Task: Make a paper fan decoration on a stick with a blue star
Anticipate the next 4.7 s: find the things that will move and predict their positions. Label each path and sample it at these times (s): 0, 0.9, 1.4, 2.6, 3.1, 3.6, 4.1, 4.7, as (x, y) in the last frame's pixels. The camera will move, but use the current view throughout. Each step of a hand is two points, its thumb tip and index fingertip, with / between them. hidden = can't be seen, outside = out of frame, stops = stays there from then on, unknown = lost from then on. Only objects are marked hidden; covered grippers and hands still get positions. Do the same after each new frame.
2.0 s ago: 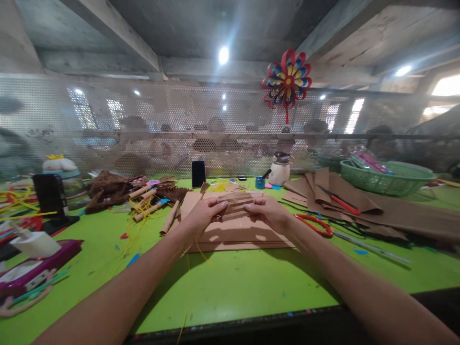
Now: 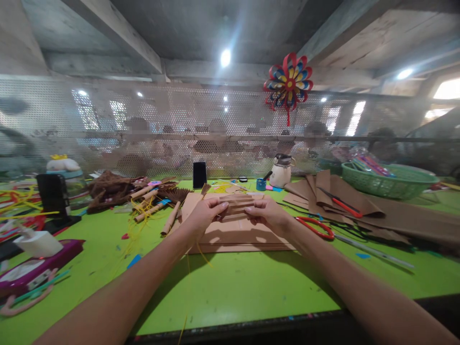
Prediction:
pleated brown paper piece: (236, 205) (243, 202) (231, 199) (214, 186) (208, 176) (218, 183) stops
red and yellow scissors: (312, 226) (312, 226) (312, 226) (307, 218) (236, 228) stops
left hand: (231, 205)/(227, 212) (225, 199)/(222, 202) (236, 206)/(240, 201) (209, 187)/(212, 185) (205, 178)/(210, 177) (216, 184)/(220, 182) (216, 182)/(219, 180) (217, 182)/(218, 178)
right hand: (246, 211)/(249, 215) (249, 207)/(249, 211) (228, 227)/(223, 227) (301, 221)/(295, 208) (223, 229)/(227, 224) (228, 228)/(228, 222) stops

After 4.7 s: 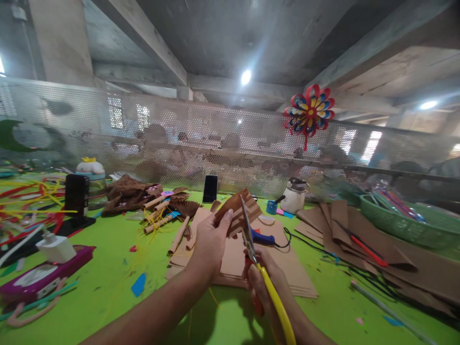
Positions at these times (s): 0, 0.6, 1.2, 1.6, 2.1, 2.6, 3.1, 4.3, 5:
pleated brown paper piece: (237, 211) (238, 211) (238, 211) (246, 219) (245, 222) (245, 222) (250, 227) (246, 231) (248, 243)
red and yellow scissors: (259, 270) (261, 269) (261, 269) (267, 265) (267, 265) (269, 267) (271, 263) (285, 246) (339, 281)
left hand: (239, 212)/(238, 204) (236, 211)/(238, 205) (238, 215)/(240, 206) (245, 223)/(252, 219) (245, 226)/(251, 232) (245, 227)/(249, 232) (248, 234)/(249, 242) (249, 235)/(251, 238) (252, 254)/(254, 254)
right hand: (250, 266)/(245, 255) (251, 263)/(247, 256) (251, 264)/(246, 258) (257, 261)/(251, 255) (256, 260)/(249, 255) (257, 262)/(251, 258) (261, 257)/(252, 253) (269, 241)/(271, 238) (291, 234)/(290, 230)

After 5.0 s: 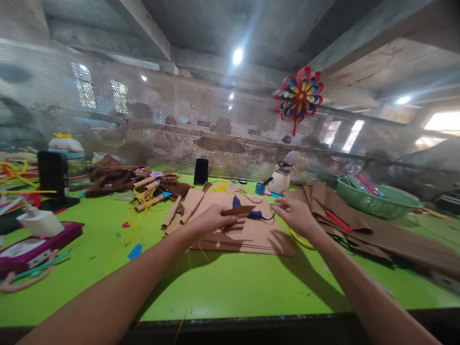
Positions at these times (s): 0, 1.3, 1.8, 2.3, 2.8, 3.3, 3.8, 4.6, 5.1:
pleated brown paper piece: (236, 214) (243, 217) (242, 211) (239, 217) (242, 225) (241, 223) (236, 222) (238, 224) (244, 229)
left hand: (240, 222)/(242, 223) (242, 214)/(241, 215) (239, 211)/(241, 207) (240, 210)/(243, 215) (244, 217)/(245, 227) (244, 221)/(242, 220) (241, 221)/(239, 222) (240, 222)/(240, 221) (241, 222)/(241, 225)
right hand: (275, 207)/(274, 204) (250, 219)/(250, 219) (251, 211)/(247, 213) (248, 215)/(245, 217) (248, 222)/(248, 225) (250, 214)/(247, 214) (240, 223)/(236, 221) (244, 222)/(239, 221) (248, 218)/(248, 220)

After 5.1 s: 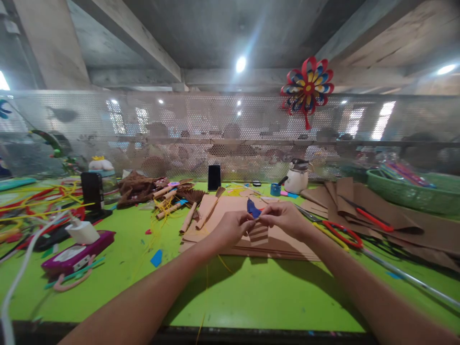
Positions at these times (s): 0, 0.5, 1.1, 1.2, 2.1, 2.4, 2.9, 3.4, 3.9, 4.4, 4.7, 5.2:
pleated brown paper piece: (259, 231) (260, 231) (255, 230) (256, 229) (255, 228) (252, 224) (253, 222) (253, 221) (253, 221) (254, 214) stops
right hand: (261, 219)/(262, 221) (261, 218)/(259, 215) (260, 221)/(254, 210) (260, 220)/(255, 211) (257, 221)/(255, 201) (258, 223)/(256, 200) (257, 224)/(254, 202) (256, 222)/(256, 201) (256, 222)/(257, 221) (255, 221)/(253, 210) (255, 223)/(254, 205) (254, 223)/(252, 204)

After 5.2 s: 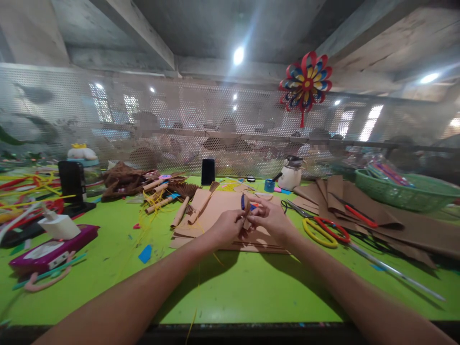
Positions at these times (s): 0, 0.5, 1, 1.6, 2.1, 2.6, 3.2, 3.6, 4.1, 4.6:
pleated brown paper piece: (246, 211) (247, 209) (248, 212) (248, 216) (246, 214) (247, 208) (247, 216) (250, 212) (253, 207) (256, 207)
right hand: (249, 218)/(247, 200) (249, 219)/(247, 196) (252, 215)/(250, 195) (251, 220)/(246, 203) (252, 214)/(250, 214) (259, 200)/(258, 201) (256, 204)/(259, 214) (278, 187)/(279, 192) (252, 207)/(253, 214) (255, 208)/(253, 210)

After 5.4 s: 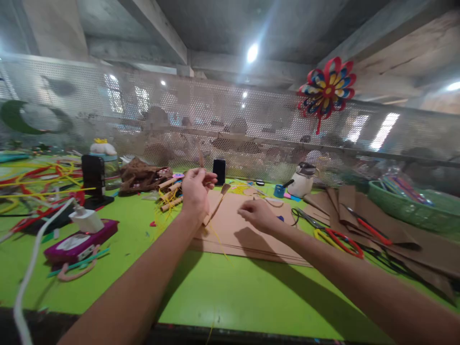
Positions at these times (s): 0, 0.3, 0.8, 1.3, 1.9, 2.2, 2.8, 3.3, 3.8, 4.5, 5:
pleated brown paper piece: (201, 167) (158, 153) (186, 166) (242, 204) (256, 204) (256, 198) (262, 205) (260, 206) (257, 205) (265, 208) (265, 213)
folded brown paper strip: (205, 217) (204, 219) (218, 205) (249, 220) (268, 214) (266, 210) (270, 212) (272, 204) (270, 203) (279, 202) (281, 200)
left hand: (206, 169)/(205, 172) (167, 165)/(167, 165) (189, 176)/(190, 177) (242, 212)/(239, 214) (255, 214)/(251, 218) (256, 209)/(252, 213) (262, 216)/(256, 218) (261, 216)/(255, 221) (257, 215)/(253, 218) (265, 222)/(259, 225) (268, 218)/(268, 222)
right hand: (238, 212)/(239, 218) (199, 210)/(204, 205) (222, 208)/(226, 212) (256, 220)/(254, 223) (266, 219)/(261, 213) (265, 219)/(260, 207) (269, 218)/(264, 212) (268, 217)/(263, 205) (259, 213)/(261, 217) (269, 206)/(266, 209) (272, 205)/(269, 207)

